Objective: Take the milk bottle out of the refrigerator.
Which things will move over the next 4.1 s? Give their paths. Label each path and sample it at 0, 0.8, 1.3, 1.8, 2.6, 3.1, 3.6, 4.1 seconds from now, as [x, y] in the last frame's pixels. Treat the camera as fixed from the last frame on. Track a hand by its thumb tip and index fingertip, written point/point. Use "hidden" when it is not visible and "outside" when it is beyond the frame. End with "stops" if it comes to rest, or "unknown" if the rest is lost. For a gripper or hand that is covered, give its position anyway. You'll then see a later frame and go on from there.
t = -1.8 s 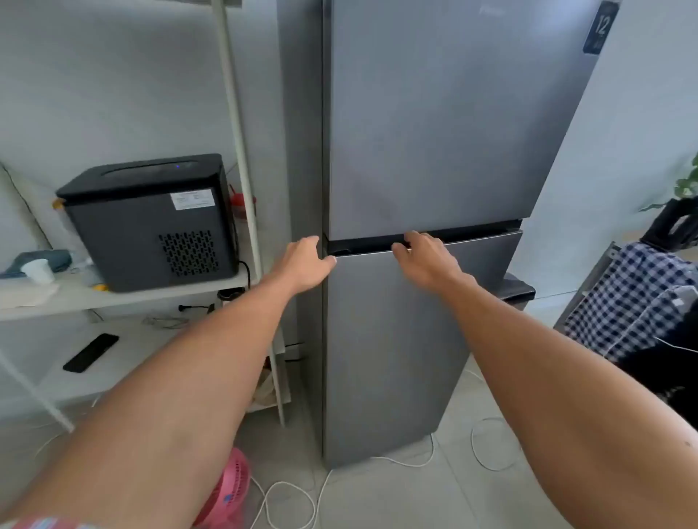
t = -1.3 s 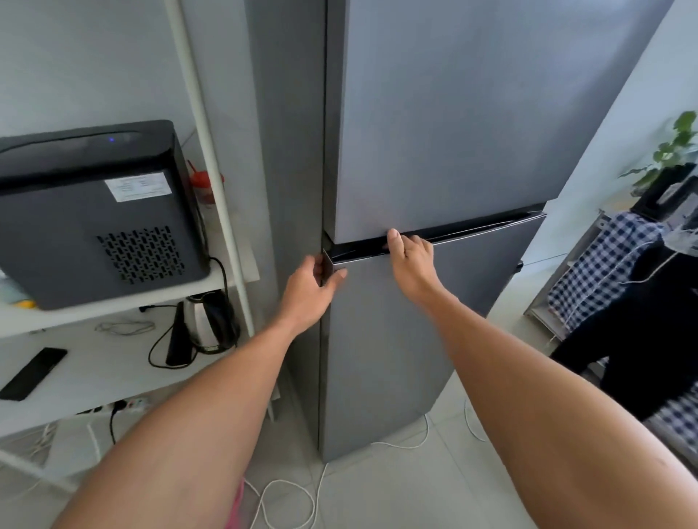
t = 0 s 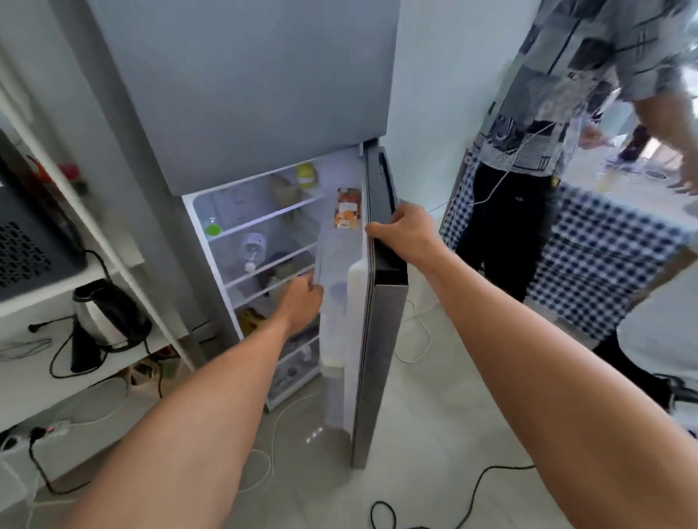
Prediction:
grey lower refrigerator door: [369, 305] [425, 278] [421, 269] [428, 280] [364, 321] [301, 316] [287, 287] [285, 280]
white plastic milk bottle: hidden [436, 325] [421, 332] [405, 319] [280, 317] [183, 309] [141, 302] [136, 303]
blue bottle cap: hidden [440, 288] [415, 301] [381, 287] [278, 250] [167, 241] [124, 241] [119, 242]
left hand: [319, 288]/[332, 285] [435, 323]/[427, 321] [435, 329]/[428, 328] [405, 318]/[399, 311] [297, 258]/[268, 279] [182, 253]/[175, 282] [139, 250]/[138, 285] [133, 251]/[131, 286]
right hand: [369, 226]/[388, 230] [525, 238]/[528, 221] [519, 240]/[522, 223] [527, 237]/[528, 222] [366, 276]/[383, 259] [239, 253]/[249, 217] [217, 231]/[244, 206] [206, 224]/[227, 210]

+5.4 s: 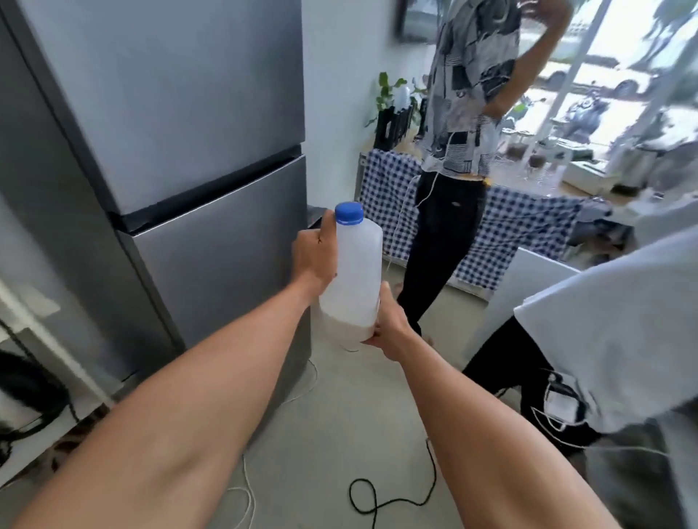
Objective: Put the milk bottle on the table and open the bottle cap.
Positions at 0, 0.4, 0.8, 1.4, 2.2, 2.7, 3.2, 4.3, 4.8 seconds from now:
white plastic milk bottle: [351, 276] [529, 330] outside hidden hidden hidden hidden hidden hidden
blue bottle cap: [349, 213] [555, 252] outside hidden hidden hidden hidden hidden hidden
left hand: [333, 209]/[329, 253] [539, 255]/[519, 295] outside unknown
right hand: [382, 283]/[359, 299] [561, 345]/[527, 356] outside unknown

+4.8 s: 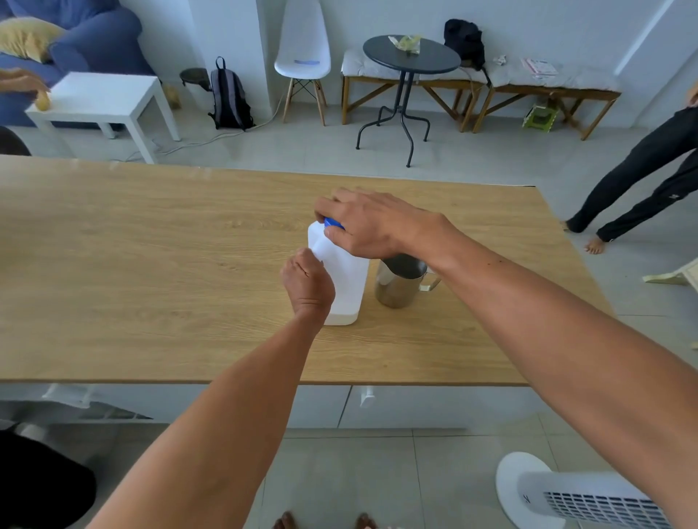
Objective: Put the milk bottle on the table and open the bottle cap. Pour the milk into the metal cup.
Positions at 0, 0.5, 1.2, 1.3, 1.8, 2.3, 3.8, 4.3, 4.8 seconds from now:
white plastic milk bottle: [342, 275] [342, 273] [340, 272] [340, 272] [340, 271] [339, 272] [322, 279] [321, 279] [309, 274]
blue bottle cap: [334, 222] [334, 217] [398, 298] [399, 311] [401, 330] stops
metal cup with handle: [399, 280] [399, 280] [399, 280] [399, 280] [399, 280] [399, 280] [383, 272] stops
left hand: [308, 259]/[309, 271] [306, 259]/[308, 272] [304, 258]/[307, 268] [304, 259]/[307, 268] [304, 259]/[307, 269] [306, 257]/[310, 273] [339, 215]/[324, 238] [348, 227]/[334, 248] [355, 227]/[340, 242]
right hand: [329, 225]/[326, 222] [333, 225]/[334, 221] [383, 306]/[400, 289] [384, 319]/[400, 303] [384, 340]/[402, 320] [447, 258]/[445, 250] [397, 287]/[386, 291] stops

